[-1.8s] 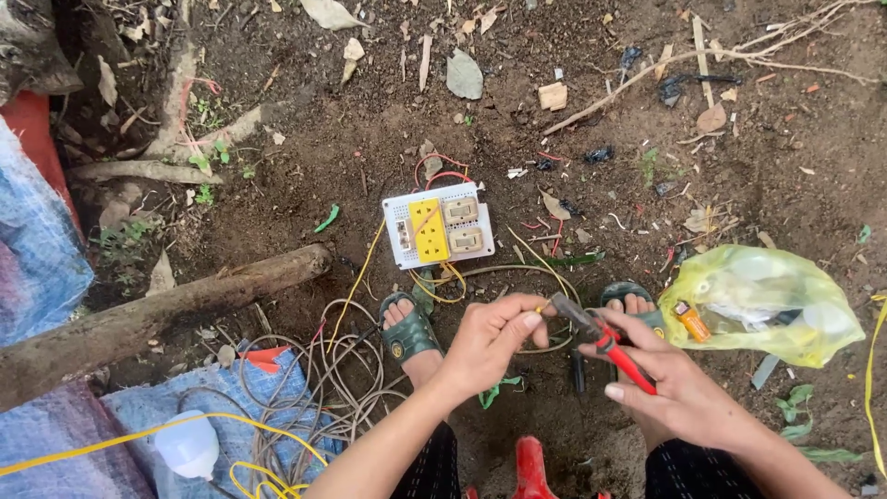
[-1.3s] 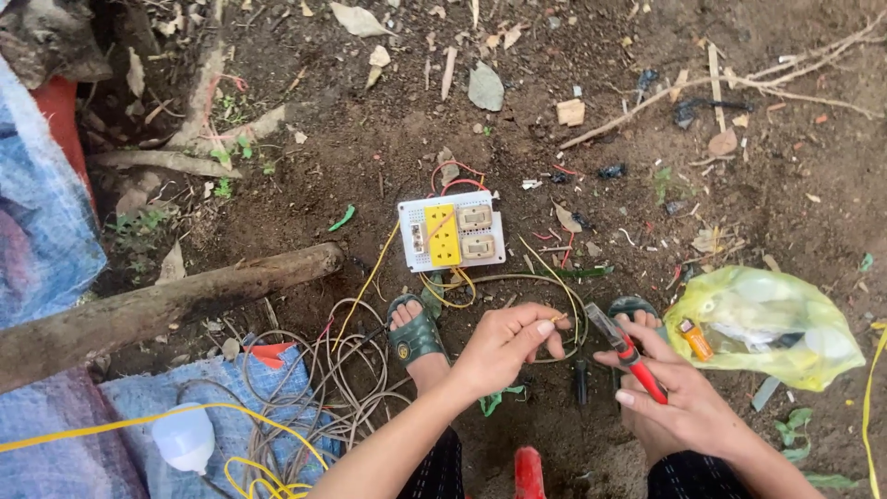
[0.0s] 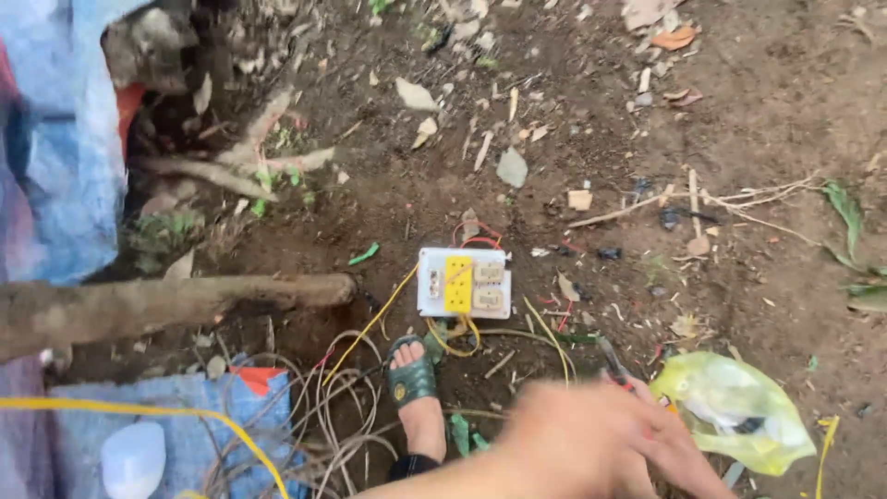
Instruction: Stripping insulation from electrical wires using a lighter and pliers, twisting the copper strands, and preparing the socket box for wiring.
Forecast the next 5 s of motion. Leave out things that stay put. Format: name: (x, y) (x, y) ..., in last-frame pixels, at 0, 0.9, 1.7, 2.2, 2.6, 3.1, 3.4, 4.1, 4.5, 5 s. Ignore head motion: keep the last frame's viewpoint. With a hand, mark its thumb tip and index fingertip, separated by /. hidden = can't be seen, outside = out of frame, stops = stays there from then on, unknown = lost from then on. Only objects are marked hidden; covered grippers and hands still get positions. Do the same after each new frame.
red-handled pliers: (617, 370) (604, 399) (593, 425) (594, 425) (596, 425) (615, 389) (616, 388) (598, 407) (599, 409) (591, 420)
short yellow wire piece: hidden (558, 368) (561, 361) (563, 353) (558, 362) (538, 345) (540, 351) (556, 378) (560, 385) (547, 390)
left hand: (626, 440)/(651, 438) (550, 375)/(560, 375) (552, 368)/(557, 372) (552, 361)/(564, 361) (549, 362)/(559, 375) (531, 353)/(548, 354) (532, 360)/(549, 359) (551, 386)/(564, 379) (558, 393)/(569, 395) (545, 397)/(549, 411)
right hand: (614, 430)/(600, 390) (614, 442)/(598, 400) (598, 437)/(593, 417) unknown

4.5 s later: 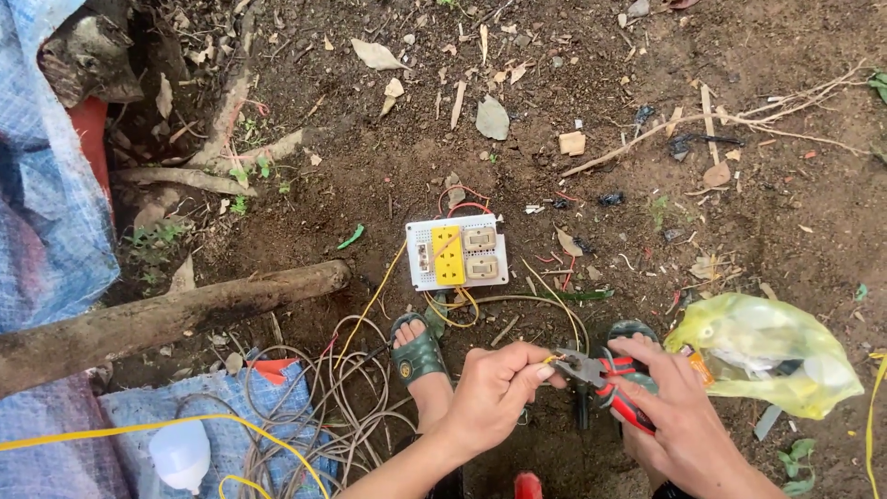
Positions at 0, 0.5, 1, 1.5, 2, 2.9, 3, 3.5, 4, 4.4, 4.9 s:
red-handled pliers: (601, 376) (594, 387) (597, 381) (603, 391) (605, 387) (620, 399) (621, 398) (606, 392) (619, 377) (621, 387) (597, 387)
short yellow wire piece: (549, 359) (538, 364) (539, 357) (550, 371) (552, 366) (561, 373) (560, 373) (563, 363) (537, 361) (546, 363) (546, 357)
left hand: (547, 368)/(558, 368) (536, 371)/(540, 385) (534, 362)/(544, 368) (542, 376)/(554, 382) (539, 374)/(553, 379) (548, 386)/(564, 391) (550, 387)/(565, 387) (546, 371)/(556, 383) (512, 350)/(533, 337) (522, 377)/(538, 376) (542, 373)/(554, 347)
right hand: (621, 417)/(599, 377) (617, 437)/(594, 403) (615, 437)/(591, 394) (621, 435)/(600, 402) (620, 434)/(600, 397) (625, 446)/(594, 413) (625, 445)/(594, 414) (620, 441)/(599, 405) (628, 422)/(613, 392) (624, 428)/(599, 394) (615, 436)/(593, 392)

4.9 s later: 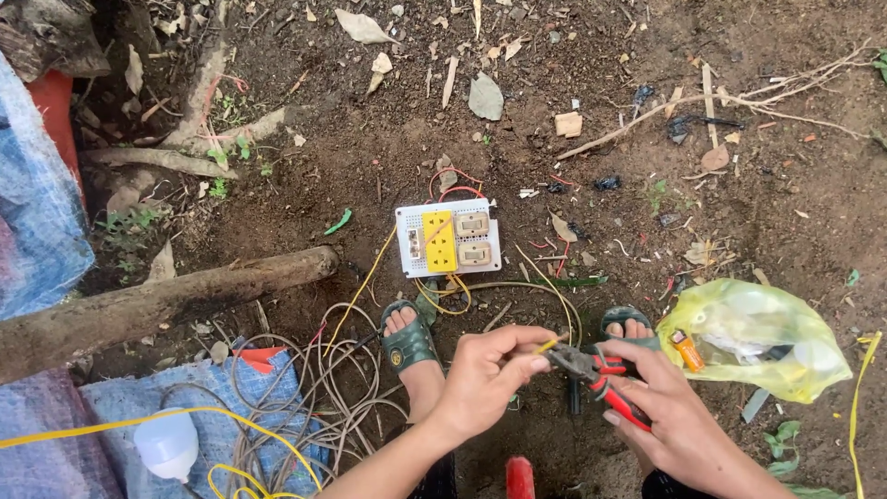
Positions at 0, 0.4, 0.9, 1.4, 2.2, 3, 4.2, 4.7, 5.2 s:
red-handled pliers: (595, 374) (600, 369) (599, 377) (599, 369) (601, 375) (604, 384) (584, 389) (584, 393) (580, 384)
short yellow wire piece: (545, 347) (541, 344) (547, 360) (547, 352) (547, 356) (548, 361) (550, 379) (553, 383) (544, 371)
left hand: (540, 363)/(553, 336) (533, 353)/(551, 346) (535, 366)/(548, 370) (538, 361)/(549, 353) (536, 363)/(544, 353) (545, 368)/(545, 362) (541, 383)/(561, 382) (544, 386)/(562, 387) (540, 376)/(553, 382)
right hand: (612, 423)/(590, 380) (615, 418)/(596, 377) (613, 414)/(599, 383) (614, 412)/(599, 377) (615, 420)/(598, 380) (617, 428)/(593, 400) (611, 415)/(596, 381) (623, 421)/(596, 383) (614, 414)/(587, 372)

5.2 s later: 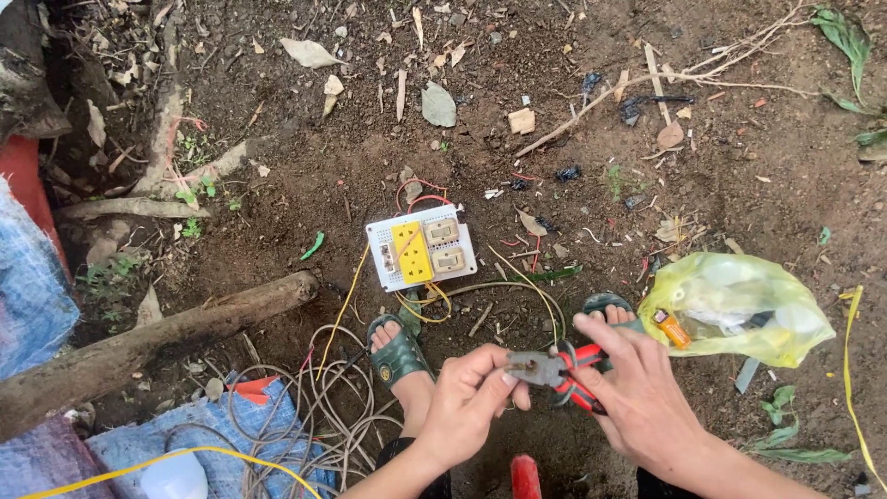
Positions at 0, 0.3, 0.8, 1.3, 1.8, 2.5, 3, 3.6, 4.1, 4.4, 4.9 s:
red-handled pliers: (561, 374) (583, 354) (580, 364) (575, 370) (565, 362) (562, 376) (550, 360) (550, 367) (551, 356) (548, 359) (552, 364)
short yellow wire piece: (518, 367) (509, 353) (499, 344) (498, 339) (490, 435) (504, 380) (494, 368) (502, 375) (502, 357) (503, 362) (502, 369)
left hand: (514, 373)/(528, 377) (505, 360)/(517, 360) (500, 355)/(514, 360) (498, 353)/(520, 348) (515, 375)/(536, 377) (505, 387)/(524, 373) (510, 368)/(517, 363) (512, 380)/(523, 380) (503, 366)/(517, 366) (506, 366)/(511, 366) (509, 375)/(513, 376)
right hand: (598, 400)/(564, 361) (592, 398)/(570, 358) (609, 403)/(581, 360) (614, 403)/(583, 361) (609, 381)/(587, 354) (603, 370)/(576, 334) (601, 360)/(572, 320) (587, 366)/(563, 326) (595, 361)/(571, 319) (593, 362)/(570, 322) (587, 358)/(571, 321)

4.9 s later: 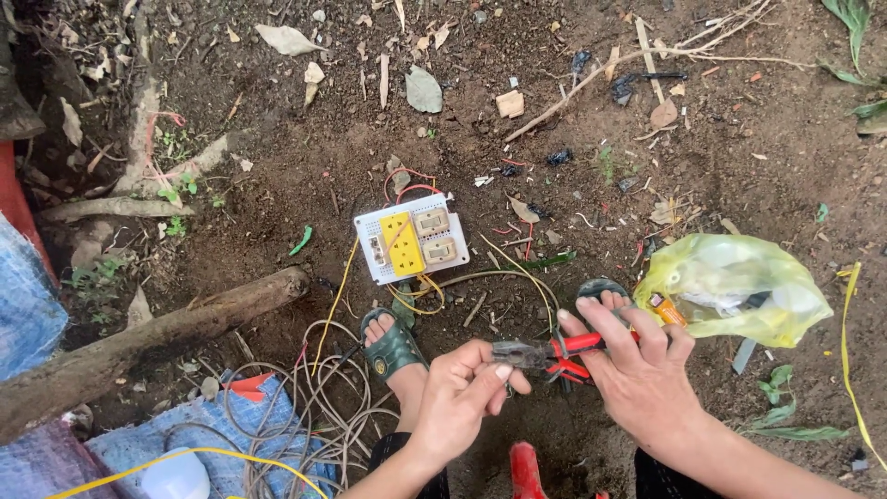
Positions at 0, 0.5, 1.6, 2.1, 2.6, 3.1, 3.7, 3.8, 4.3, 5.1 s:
red-handled pliers: (547, 356) (555, 367) (557, 352) (554, 350) (551, 348) (548, 351) (550, 351) (549, 349) (577, 344) (580, 354)
short yellow wire piece: (496, 363) (501, 379) (497, 349) (496, 356) (500, 352) (501, 356) (501, 357) (501, 354) (500, 338) (510, 345)
left hand: (504, 369)/(508, 371) (507, 384)/(510, 397) (498, 355)/(517, 331) (510, 363)/(525, 340) (511, 359)/(525, 355) (516, 362)/(528, 354) (516, 361)/(527, 358) (516, 359)/(527, 351) (497, 342)/(509, 333) (500, 352)/(516, 340)
right hand: (583, 350)/(566, 313) (585, 362)/(562, 316) (605, 365)/(571, 320) (592, 357)/(569, 314) (591, 355)/(569, 312) (587, 349)/(572, 317) (594, 349)/(581, 322) (599, 357)/(583, 333) (601, 387)/(572, 346) (613, 392)/(586, 349)

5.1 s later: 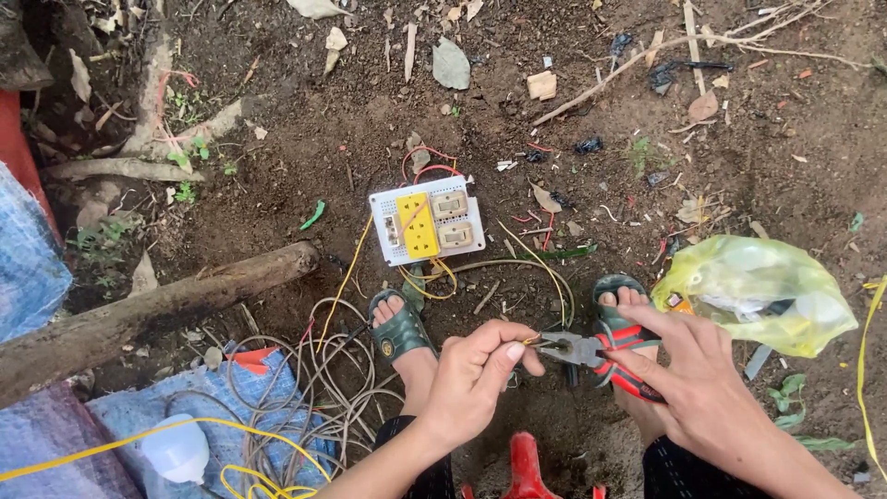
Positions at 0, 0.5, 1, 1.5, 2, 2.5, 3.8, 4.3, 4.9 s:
red-handled pliers: (597, 352) (595, 353) (586, 356) (586, 355) (596, 350) (589, 352) (582, 357) (578, 366) (572, 377)
short yellow wire piece: (529, 341) (530, 339) (531, 347) (530, 353) (536, 346) (527, 340) (522, 358) (498, 350) (515, 385)
left hand: (519, 347)/(536, 335) (519, 346)/(525, 344) (523, 351)/(542, 340) (520, 358)/(536, 354) (526, 349)/(534, 358) (524, 348)/(538, 357) (524, 367)/(552, 365) (530, 380)/(539, 403) (543, 390)/(544, 365)
right hand: (628, 393)/(605, 348) (638, 388)/(607, 348) (625, 394)/(605, 348) (626, 388)/(610, 340) (621, 387)/(597, 345) (623, 388)/(593, 342) (623, 372)/(609, 338) (613, 368)/(597, 319) (604, 379)/(587, 337)

